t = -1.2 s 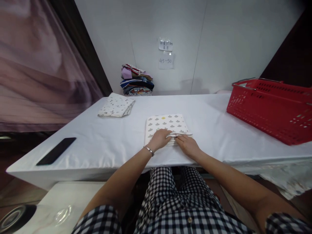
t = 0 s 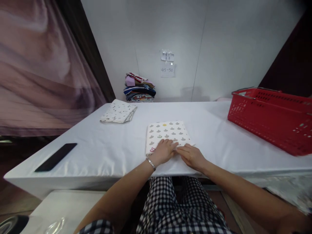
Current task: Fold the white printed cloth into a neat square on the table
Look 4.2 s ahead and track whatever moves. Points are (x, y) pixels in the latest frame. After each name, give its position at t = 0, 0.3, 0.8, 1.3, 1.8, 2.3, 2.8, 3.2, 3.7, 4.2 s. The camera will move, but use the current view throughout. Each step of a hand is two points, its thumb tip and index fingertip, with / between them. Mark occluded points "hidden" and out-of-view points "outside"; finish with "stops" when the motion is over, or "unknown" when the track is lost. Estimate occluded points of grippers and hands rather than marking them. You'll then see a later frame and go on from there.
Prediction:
left hand: (176, 151)/(178, 144) (176, 157)/(177, 147) (163, 146)/(161, 138) (161, 134)/(158, 128) (153, 132)/(147, 129) (156, 121)/(153, 115) (165, 137)/(164, 131) (159, 141)/(159, 136) (147, 141)/(147, 142) (143, 139)/(143, 138)
right hand: (180, 151)/(174, 150) (177, 146)/(177, 139) (173, 134)/(176, 128) (173, 129)/(177, 123) (182, 130)/(186, 124) (181, 133)/(187, 127) (176, 132)/(177, 126) (178, 133)/(179, 128) (163, 145)/(160, 141) (163, 143)/(162, 143)

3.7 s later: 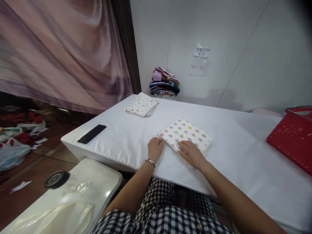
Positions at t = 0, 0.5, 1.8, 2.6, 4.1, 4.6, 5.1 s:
left hand: (163, 141)/(163, 142) (160, 138)/(160, 136) (162, 137)/(161, 136) (162, 137)/(161, 135) (167, 145)/(169, 142) (170, 145)/(171, 141) (170, 145)/(173, 143)
right hand: (179, 151)/(177, 145) (179, 149)/(178, 148) (168, 135)/(165, 131) (170, 134)/(169, 129) (179, 147)/(174, 141) (177, 148)/(174, 143) (179, 146)/(176, 139)

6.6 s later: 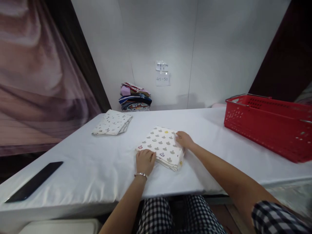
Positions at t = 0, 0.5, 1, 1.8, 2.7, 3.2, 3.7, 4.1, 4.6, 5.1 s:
white cloth with grey and yellow cartoon print: (162, 146) (165, 147) (165, 143) (165, 137) (167, 139) (168, 140) (168, 142) (168, 144) stops
left hand: (155, 153)/(154, 155) (147, 148)/(138, 142) unknown
right hand: (176, 138)/(174, 135) (178, 137)/(179, 134) (181, 142)/(180, 140) (184, 142)/(181, 142) (187, 148)/(183, 141) (187, 149)/(183, 144) (187, 151)/(184, 150) (181, 153)/(179, 153) (182, 156)/(179, 153) (181, 156)/(178, 154)

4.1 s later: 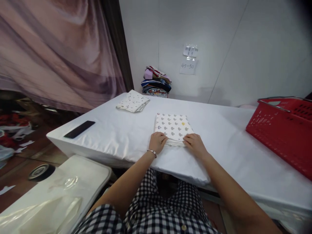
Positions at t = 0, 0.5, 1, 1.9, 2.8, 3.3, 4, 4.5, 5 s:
left hand: (167, 138)/(167, 139) (167, 142)/(168, 141) (167, 140)/(167, 141) (168, 139)/(167, 140) (166, 143)/(167, 140) (168, 145)/(166, 141) (165, 143)/(165, 143) (158, 133)/(156, 130) (158, 134)/(155, 132)
right hand: (184, 141)/(182, 140) (184, 144)/(182, 141) (184, 144)/(181, 142) (180, 141)/(177, 139) (180, 142)/(178, 140) (178, 143)/(177, 142) (179, 145)/(177, 142) (179, 145)/(177, 142) (167, 138)/(168, 131)

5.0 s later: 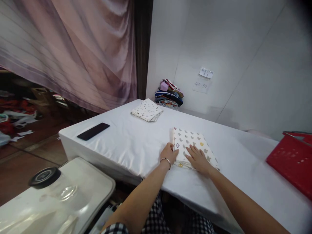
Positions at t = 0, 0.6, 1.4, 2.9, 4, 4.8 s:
white cloth with grey and yellow cartoon print: (192, 148) (191, 147) (188, 148) (202, 151) (203, 146) (201, 146)
left hand: (177, 151)/(173, 147) (179, 153)/(175, 151) (178, 153)/(176, 152) (184, 157)/(183, 155) (181, 138)/(182, 140) (182, 138)/(182, 139)
right hand: (187, 156)/(186, 149) (174, 139)/(176, 134) (180, 133)/(181, 130) (214, 147)/(217, 142) (192, 145)/(188, 145) (193, 142)/(191, 143)

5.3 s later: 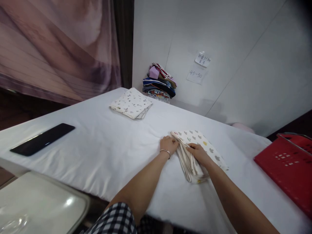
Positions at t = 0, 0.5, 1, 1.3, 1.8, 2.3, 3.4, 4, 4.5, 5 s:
left hand: (178, 142)/(175, 143) (179, 145)/(176, 145) (179, 145)/(176, 145) (177, 145)/(176, 144) (183, 145)/(176, 140) (181, 146)/(175, 141) (189, 161)/(180, 146) (187, 161)/(175, 148) (182, 153)/(171, 141) (176, 138)/(166, 131)
right hand: (187, 148)/(184, 148) (188, 147)/(185, 147) (188, 147)/(185, 147) (187, 147)/(185, 148) (187, 147)/(184, 148) (186, 148)/(183, 147) (198, 164)/(193, 148) (193, 170)/(188, 164) (190, 178)/(188, 164) (192, 175)/(188, 164)

